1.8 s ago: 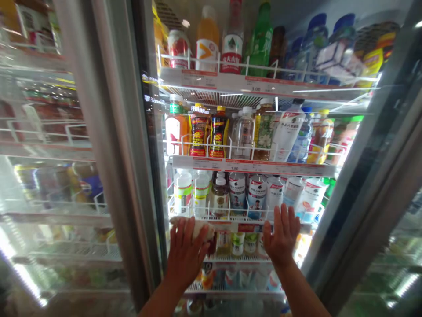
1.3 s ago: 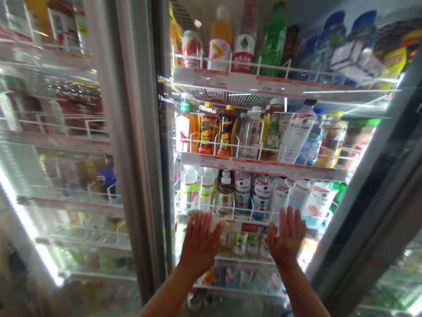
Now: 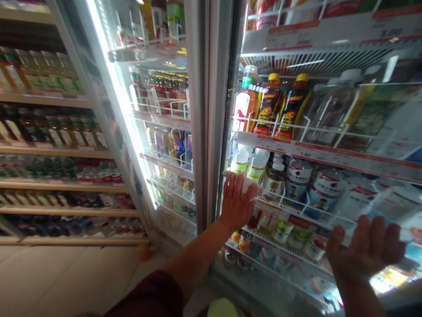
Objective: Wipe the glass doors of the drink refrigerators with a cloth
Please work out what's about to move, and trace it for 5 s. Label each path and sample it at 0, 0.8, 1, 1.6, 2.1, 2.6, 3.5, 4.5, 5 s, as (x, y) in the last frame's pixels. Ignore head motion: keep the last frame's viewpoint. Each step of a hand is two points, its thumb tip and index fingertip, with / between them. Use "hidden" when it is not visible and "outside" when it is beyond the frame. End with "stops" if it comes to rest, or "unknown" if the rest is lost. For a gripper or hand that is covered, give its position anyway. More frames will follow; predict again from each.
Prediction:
off-white cleaning cloth: (243, 184) (246, 180) (244, 166) (250, 200) (244, 199) (240, 194) (309, 188) outside outside
left hand: (253, 203)/(254, 187) (253, 194)/(259, 180) (258, 187)/(258, 168) (256, 213)/(266, 204) (246, 211)/(256, 204) (248, 209)/(255, 198) (318, 208)/(327, 189) unknown
right hand: (332, 226)/(364, 219) (334, 225)/(361, 216) (335, 225)/(363, 216) (336, 226)/(362, 218) (338, 228)/(362, 219) (339, 228)/(362, 217) (394, 289)/(397, 274) outside (412, 283)/(405, 270)

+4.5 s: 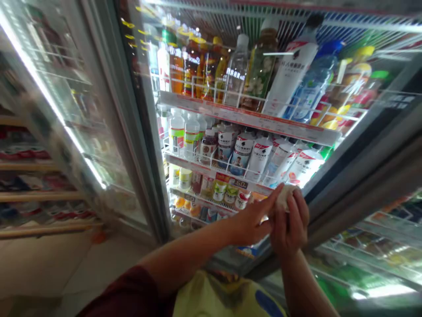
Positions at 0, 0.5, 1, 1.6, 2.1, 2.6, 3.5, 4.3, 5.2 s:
off-white cleaning cloth: (285, 197) (275, 200) (261, 198) (284, 182) (280, 185) (269, 191) (236, 204) (273, 165) (246, 180)
right hand: (279, 215)/(291, 201) (270, 207)/(263, 197) (261, 210)/(250, 199) (278, 198)/(279, 186) (278, 201)/(275, 189) (269, 202)/(260, 193) (244, 212)/(234, 200) (258, 184)/(264, 169) (247, 196)/(240, 184)

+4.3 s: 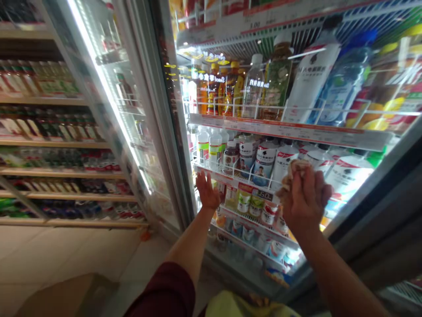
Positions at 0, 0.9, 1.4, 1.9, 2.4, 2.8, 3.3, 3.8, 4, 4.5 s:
off-white cleaning cloth: (298, 174) (268, 190) (260, 204) (253, 197) (237, 177) (212, 164) (188, 124) (176, 122) (222, 113) (241, 161)
left hand: (216, 189)/(207, 174) (216, 188)/(206, 172) (216, 188)/(207, 173) (216, 188)/(207, 172) (203, 173)/(198, 158) (201, 169)/(194, 154) (199, 172)/(192, 157) (200, 174)/(196, 162) (194, 176)/(193, 163) (189, 177)/(189, 162)
right hand: (282, 195)/(287, 178) (271, 207)/(262, 193) (269, 217)/(256, 205) (262, 209)/(250, 196) (242, 192)/(231, 177) (218, 178)/(206, 163) (194, 138)/(180, 118) (184, 135)/(171, 119) (217, 131)/(217, 107) (233, 174)/(233, 158)

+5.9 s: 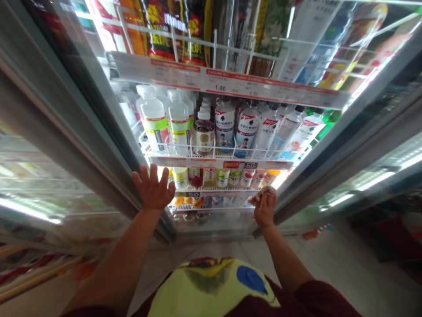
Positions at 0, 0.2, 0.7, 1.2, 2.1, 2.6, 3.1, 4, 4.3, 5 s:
off-white cleaning cloth: (262, 195) (312, 163) (292, 159) (239, 165) (192, 205) (206, 155) (140, 110) (164, 116) (177, 138) (182, 77)
left hand: (173, 182)/(166, 168) (174, 182)/(166, 167) (175, 182)/(167, 169) (176, 182)/(172, 169) (175, 183)/(172, 169) (174, 183)/(172, 169) (174, 183)/(171, 169) (174, 182)/(167, 175) (201, 161)/(204, 139) (199, 104)/(220, 71)
right hand: (260, 196)/(268, 183) (295, 174)/(314, 163) (275, 173)/(291, 160) (234, 179)/(234, 165) (202, 204)/(187, 201) (216, 165)/(204, 148) (165, 129)/(122, 96) (185, 134)/(144, 105) (234, 123)/(251, 77) (270, 120)/(303, 86)

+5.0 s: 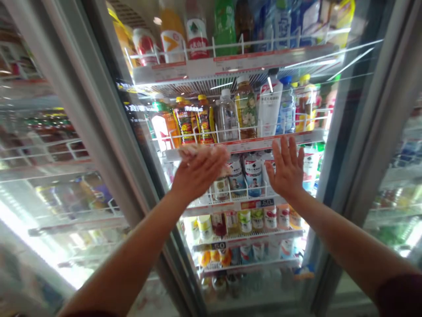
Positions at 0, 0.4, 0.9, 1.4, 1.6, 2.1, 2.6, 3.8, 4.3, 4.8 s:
off-white cleaning cloth: (203, 157) (228, 149) (237, 112) (229, 176) (152, 134) (160, 169) (173, 195) (169, 133) (206, 89) (177, 96)
left hand: (214, 167)/(223, 149) (236, 163)/(248, 151) (248, 137)/(254, 116) (232, 182)/(232, 164) (182, 143)/(164, 113) (182, 179)/(175, 158) (192, 203)/(185, 187) (186, 143)/(159, 118) (198, 95)/(191, 65) unknown

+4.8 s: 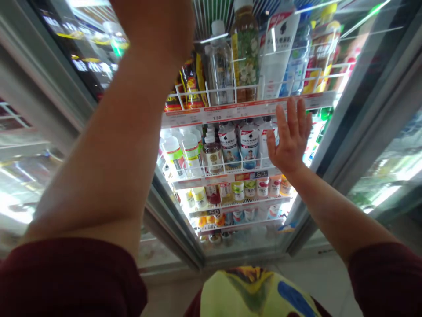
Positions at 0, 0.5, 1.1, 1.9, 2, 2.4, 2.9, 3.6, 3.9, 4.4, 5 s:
off-white cleaning cloth: (136, 18) (82, 29) (201, 190) (190, 192) (165, 180) (186, 190) (179, 134) (184, 130) (186, 128) (176, 131) (228, 146)
right hand: (269, 133)/(276, 106) (269, 133)/(277, 105) (269, 134)/(277, 106) (267, 134)/(277, 106) (268, 133)/(276, 105) (268, 133)/(278, 105) (268, 134)/(276, 105) (271, 134)/(278, 107) (272, 135)/(279, 109) (274, 134)/(278, 107) (225, 176)/(208, 162)

